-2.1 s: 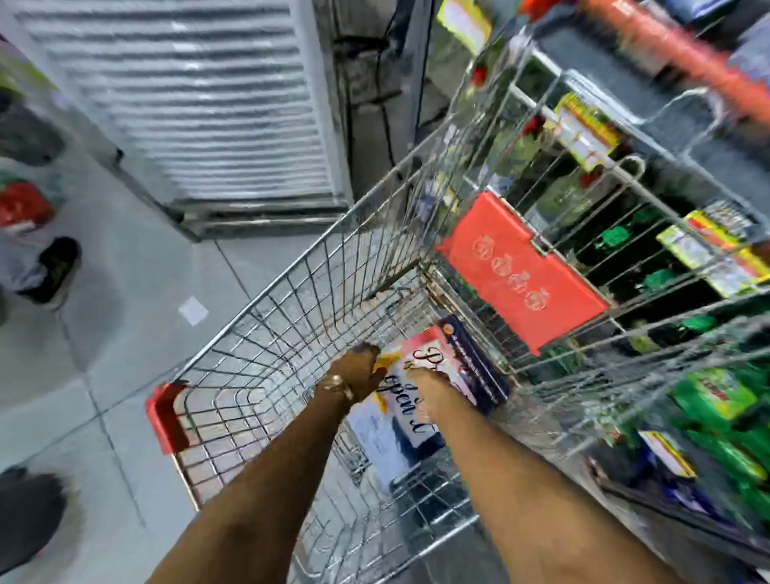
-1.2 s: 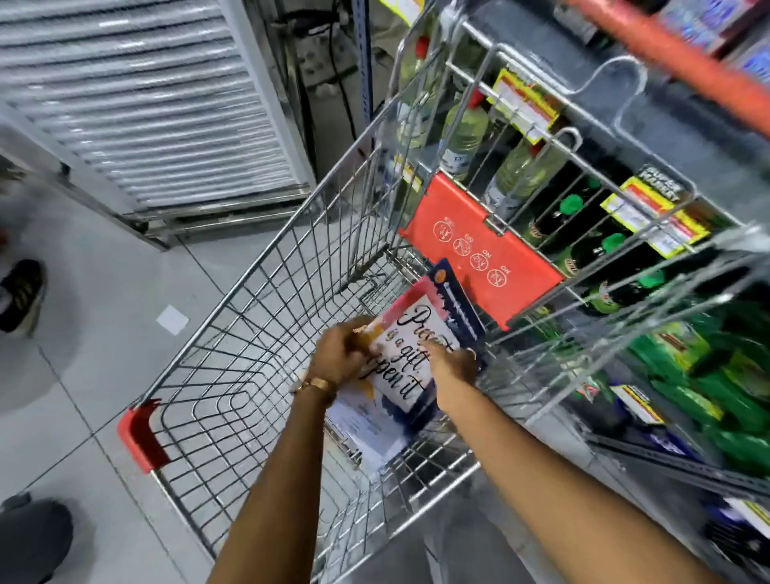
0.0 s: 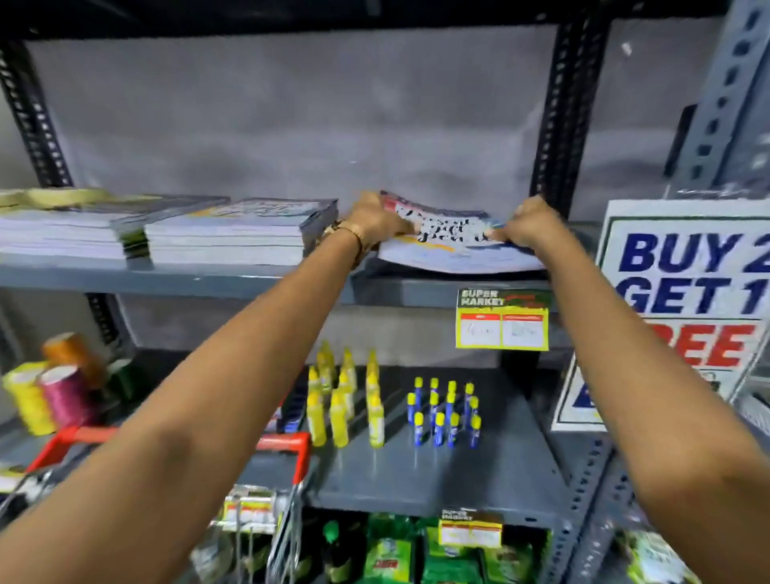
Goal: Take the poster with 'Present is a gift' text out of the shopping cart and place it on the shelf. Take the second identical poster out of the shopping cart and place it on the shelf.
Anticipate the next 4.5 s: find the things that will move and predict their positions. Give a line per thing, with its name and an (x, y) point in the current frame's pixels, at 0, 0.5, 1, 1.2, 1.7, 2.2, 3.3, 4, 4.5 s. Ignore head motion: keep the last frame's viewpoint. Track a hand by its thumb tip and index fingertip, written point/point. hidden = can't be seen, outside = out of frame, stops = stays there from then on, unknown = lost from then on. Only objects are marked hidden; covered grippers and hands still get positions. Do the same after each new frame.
'Present is a gift' poster: (451, 238) (455, 247) (456, 258) (456, 258) (456, 258) (456, 258) (456, 258) (456, 258) hidden
'Present is a gift' poster: outside outside outside outside outside outside (90, 418) (454, 218) (456, 246)
left hand: (421, 229)/(397, 221) (420, 232)/(398, 224) (315, 288)/(297, 283) (176, 448)/(162, 424) outside outside outside (407, 200)/(383, 193) (420, 235)/(395, 226)
right hand: (483, 234)/(504, 237) (494, 240)/(513, 231) (328, 277)/(333, 264) (195, 437)/(194, 426) outside outside (214, 410)/(218, 402) (478, 214)/(495, 212) (517, 235)/(529, 219)

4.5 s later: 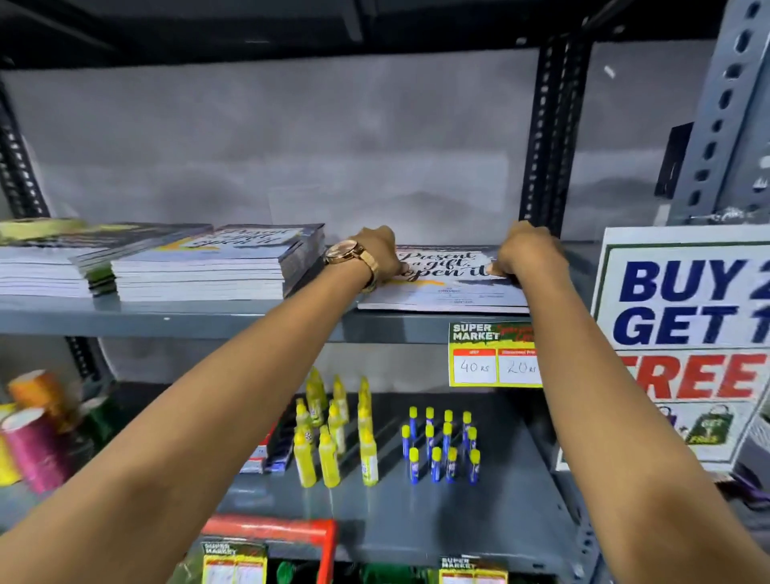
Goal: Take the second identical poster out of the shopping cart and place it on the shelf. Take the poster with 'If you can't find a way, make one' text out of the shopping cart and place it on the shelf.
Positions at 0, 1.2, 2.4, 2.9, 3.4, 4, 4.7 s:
'Present is a gift' poster: (445, 275) (404, 274) hidden hidden hidden hidden hidden
'If you can't find a way, make one' poster: hidden hidden outside outside outside outside (439, 238)
left hand: (407, 264)/(381, 255) (369, 243)/(351, 250) outside outside outside outside (393, 216)/(375, 213)
right hand: (509, 262)/(519, 244) (413, 227)/(432, 220) outside outside outside outside/(153, 575) (486, 228)/(501, 227)

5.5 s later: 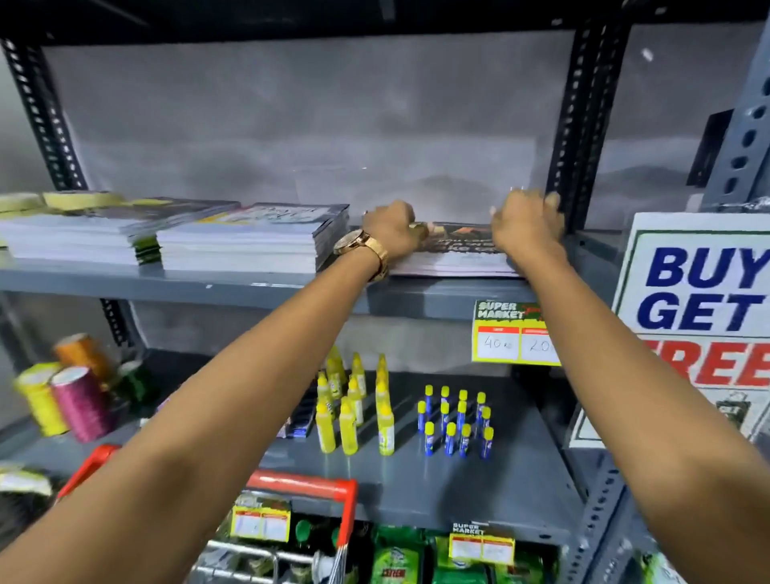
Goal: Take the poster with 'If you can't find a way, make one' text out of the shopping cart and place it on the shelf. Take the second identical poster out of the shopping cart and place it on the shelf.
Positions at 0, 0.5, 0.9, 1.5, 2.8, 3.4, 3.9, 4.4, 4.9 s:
'If you can't find a way, make one' poster: outside outside outside outside (422, 238) (460, 234) (461, 236) (466, 182) (457, 137)
left hand: (427, 226)/(407, 226) outside outside outside (360, 173)/(347, 194) (420, 226)/(388, 224) (422, 221)/(398, 221) (428, 150)/(407, 162) (416, 146)/(400, 146)
right hand: (493, 209)/(505, 200) outside unknown

